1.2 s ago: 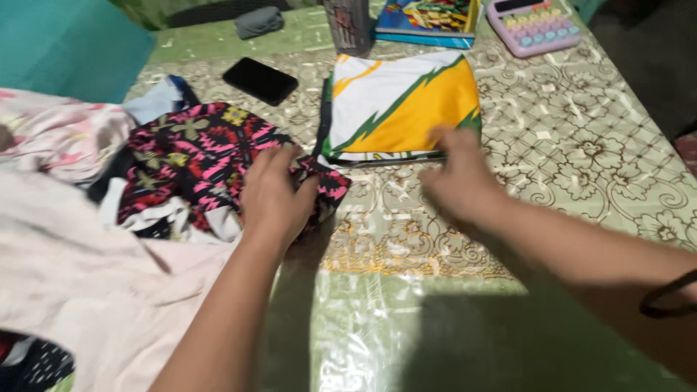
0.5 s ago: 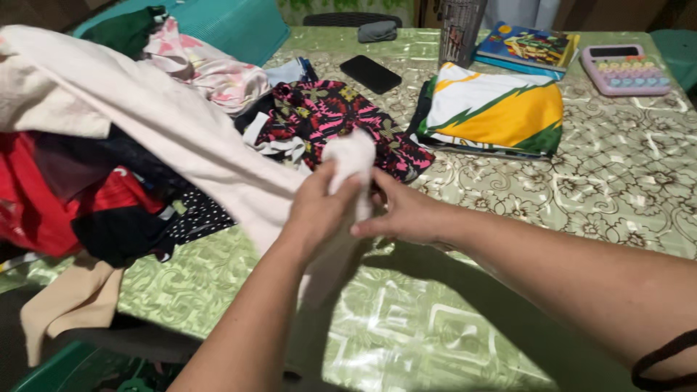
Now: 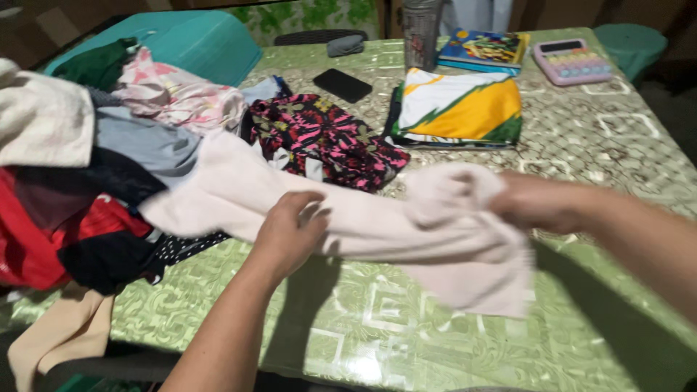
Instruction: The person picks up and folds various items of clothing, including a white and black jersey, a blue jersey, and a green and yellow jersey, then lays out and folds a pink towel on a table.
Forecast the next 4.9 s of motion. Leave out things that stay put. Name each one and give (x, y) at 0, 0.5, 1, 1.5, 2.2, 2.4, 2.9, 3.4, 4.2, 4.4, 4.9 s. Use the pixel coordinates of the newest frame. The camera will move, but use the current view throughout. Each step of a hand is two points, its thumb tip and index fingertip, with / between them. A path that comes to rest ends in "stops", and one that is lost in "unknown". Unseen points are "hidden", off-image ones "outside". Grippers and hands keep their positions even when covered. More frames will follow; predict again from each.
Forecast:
pale pink towel: (354, 223) (424, 253) (405, 266) (571, 316) (617, 260) (637, 266) (670, 281) (621, 300) (602, 292) (568, 290) (572, 275)
left hand: (323, 218)/(321, 195) (333, 262)/(322, 228) (399, 234)/(415, 213) (417, 263)/(398, 254) (406, 316)/(398, 281) (415, 322)/(405, 297) (529, 333)/(517, 285) (617, 368)/(608, 341) (564, 341)/(548, 338) (483, 329)/(466, 335) (503, 353)/(502, 316)
right hand: (473, 216)/(458, 202) (535, 240)/(541, 218) (563, 313)/(541, 267) outside outside outside outside (634, 292)/(604, 223) (616, 287)/(595, 269) (573, 277)/(568, 275) (563, 350)/(547, 327)

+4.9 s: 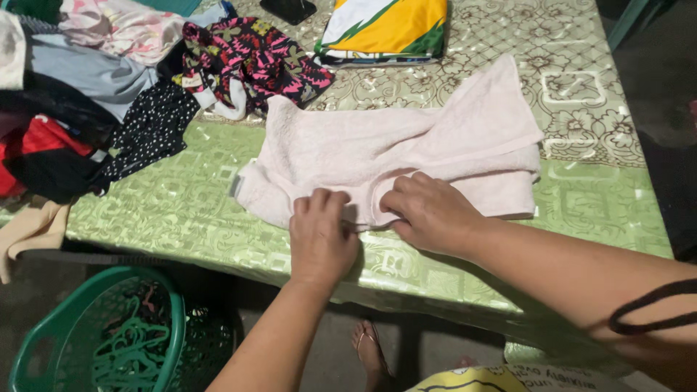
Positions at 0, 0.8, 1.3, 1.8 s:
pale pink towel: (387, 155) (420, 159) (464, 178) (406, 188)
left hand: (350, 229)/(348, 199) (422, 140)/(409, 111) (415, 77)/(416, 78) (322, 126)/(325, 131)
right hand: (399, 227)/(389, 209) (511, 152)/(496, 136) (539, 164)/(524, 135) (529, 180)/(522, 165)

